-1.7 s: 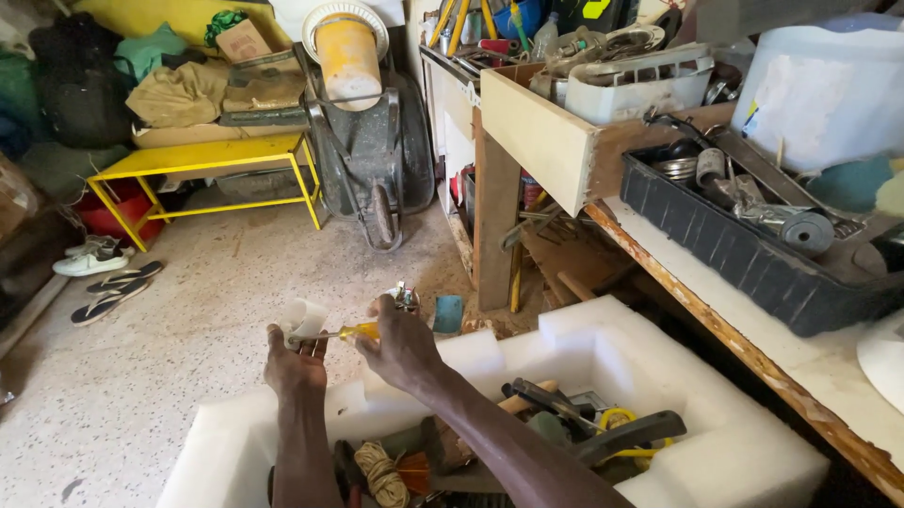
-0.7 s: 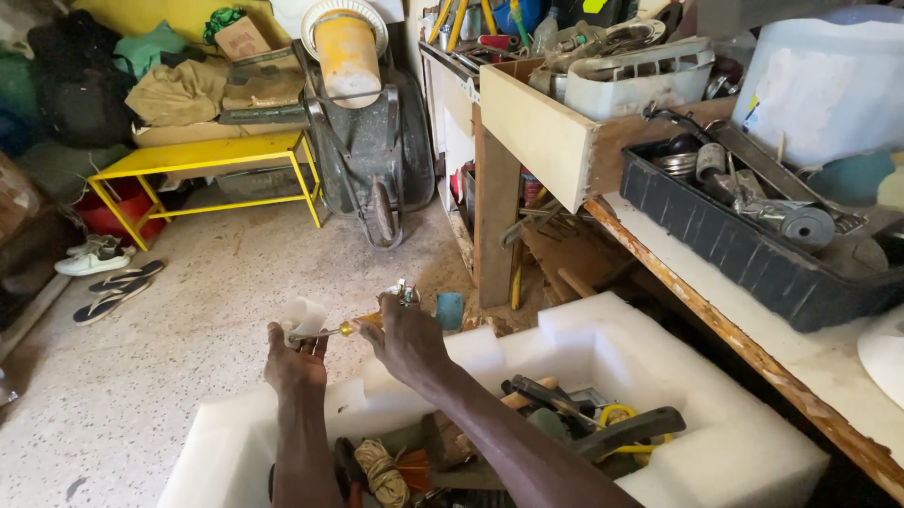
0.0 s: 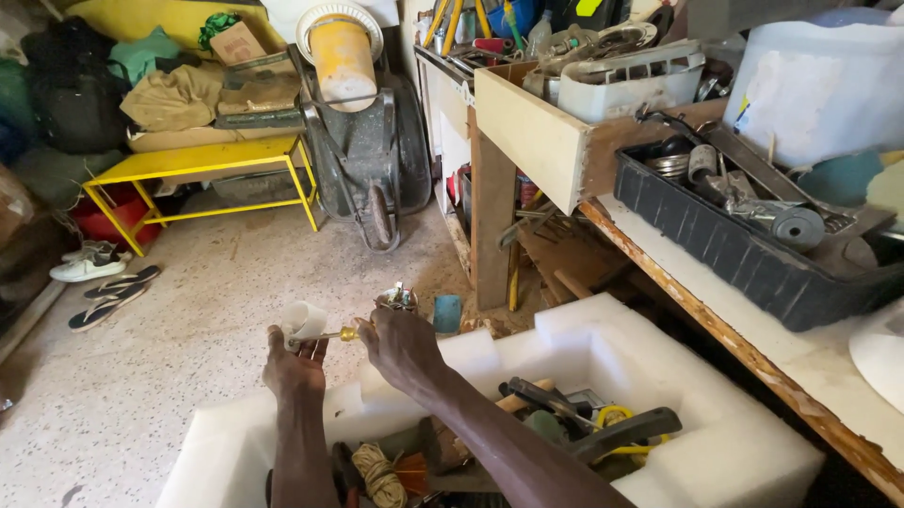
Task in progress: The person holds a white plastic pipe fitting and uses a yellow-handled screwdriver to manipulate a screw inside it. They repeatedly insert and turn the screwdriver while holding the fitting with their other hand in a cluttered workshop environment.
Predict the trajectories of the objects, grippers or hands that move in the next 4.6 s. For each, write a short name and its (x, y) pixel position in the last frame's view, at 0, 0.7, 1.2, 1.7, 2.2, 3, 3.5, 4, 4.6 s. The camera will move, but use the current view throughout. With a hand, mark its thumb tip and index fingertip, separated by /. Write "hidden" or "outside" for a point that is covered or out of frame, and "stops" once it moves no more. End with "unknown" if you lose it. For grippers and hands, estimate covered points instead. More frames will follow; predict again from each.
right hand: (360, 331)/(377, 335) (347, 351)/(360, 330) (364, 328)/(387, 340) (353, 339)/(371, 336) (350, 363)/(365, 336) (353, 359)/(359, 337) (357, 332)/(372, 326) (359, 327)/(385, 346) (357, 331)/(378, 330)

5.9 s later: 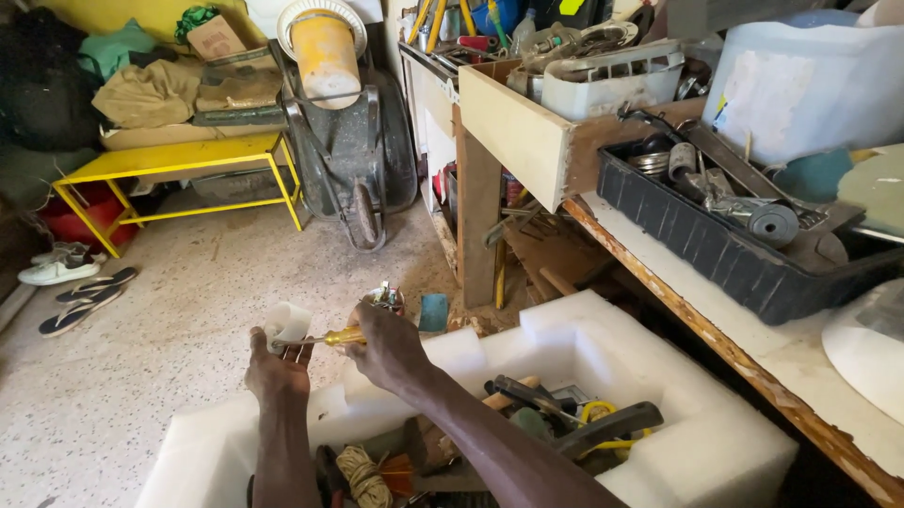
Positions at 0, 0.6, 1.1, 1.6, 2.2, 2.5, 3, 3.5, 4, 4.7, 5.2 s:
right hand: (349, 352)/(353, 331) (334, 359)/(340, 329) (351, 340)/(369, 343) (347, 357)/(355, 332) (336, 352)/(352, 326) (347, 346)/(353, 326) (338, 356)/(351, 328) (352, 332)/(378, 343) (344, 344)/(356, 329) (344, 354)/(353, 337) (338, 358)/(349, 336)

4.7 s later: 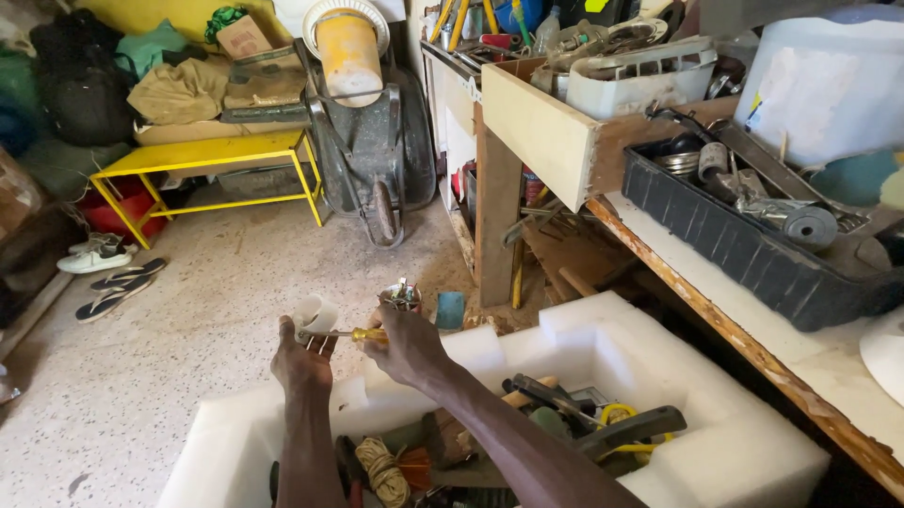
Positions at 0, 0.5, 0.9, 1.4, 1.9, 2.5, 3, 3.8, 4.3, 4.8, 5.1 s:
right hand: (364, 349)/(372, 332) (358, 352)/(368, 331) (367, 338)/(383, 342) (367, 357)/(377, 354) (359, 346)/(380, 340) (371, 322)/(379, 335) (368, 350)/(377, 341) (371, 354)/(378, 348) (363, 358)/(371, 346) (359, 358)/(371, 338) (374, 337)/(386, 343)

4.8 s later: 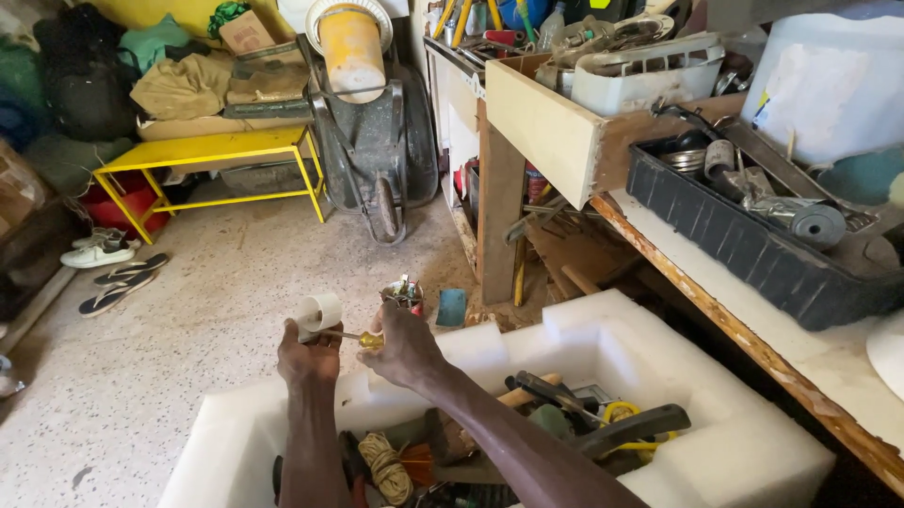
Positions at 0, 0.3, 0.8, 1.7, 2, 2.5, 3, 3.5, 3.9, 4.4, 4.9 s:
right hand: (361, 355)/(373, 334) (376, 333)/(389, 340) (367, 351)/(374, 341) (374, 346)/(372, 332) (371, 319)/(381, 321) (370, 346)/(379, 325) (380, 329)/(387, 337) (373, 347)/(380, 323) (386, 327)/(396, 332) (370, 333)/(384, 328) (369, 350)/(381, 328)

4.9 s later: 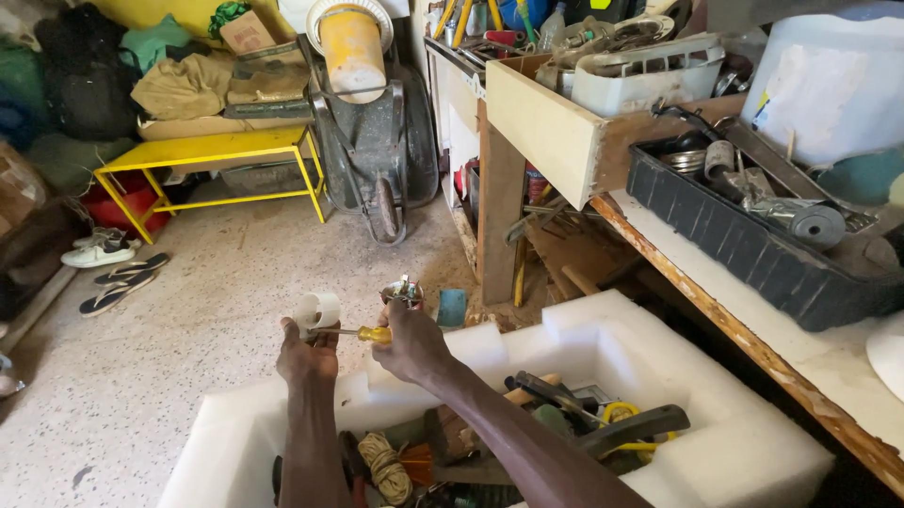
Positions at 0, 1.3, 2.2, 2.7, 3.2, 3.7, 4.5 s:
right hand: (371, 350)/(383, 328) (377, 324)/(394, 336) (370, 349)/(385, 328) (373, 330)/(389, 331) (384, 321)/(398, 326) (382, 328)/(397, 328) (378, 327)/(403, 344)

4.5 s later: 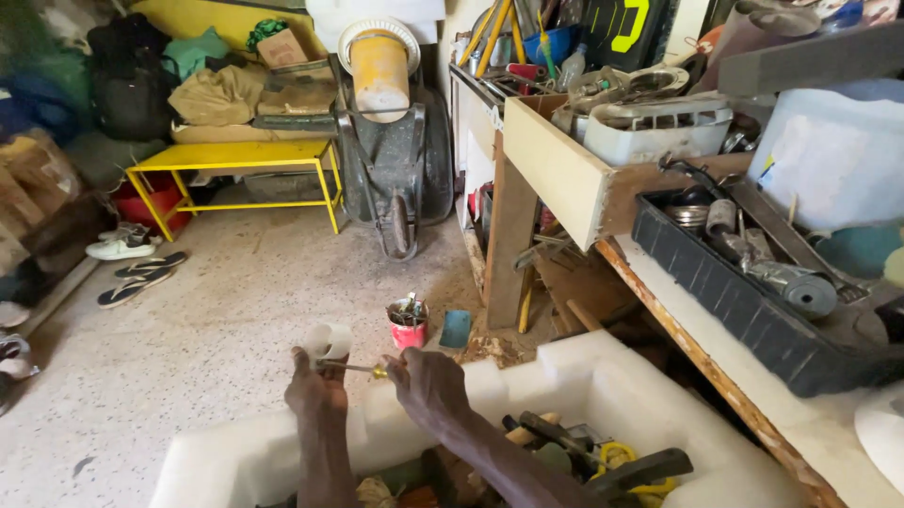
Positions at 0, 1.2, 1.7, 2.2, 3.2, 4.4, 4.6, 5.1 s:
left hand: (297, 351)/(310, 351) (287, 358)/(299, 367) (292, 359)/(304, 365) stops
right hand: (382, 360)/(405, 379) (366, 368)/(396, 384) (368, 375)/(399, 388) (367, 385)/(391, 395) (369, 382)/(387, 368) (384, 379)/(399, 387) (372, 403)/(384, 376) (386, 373)/(402, 385)

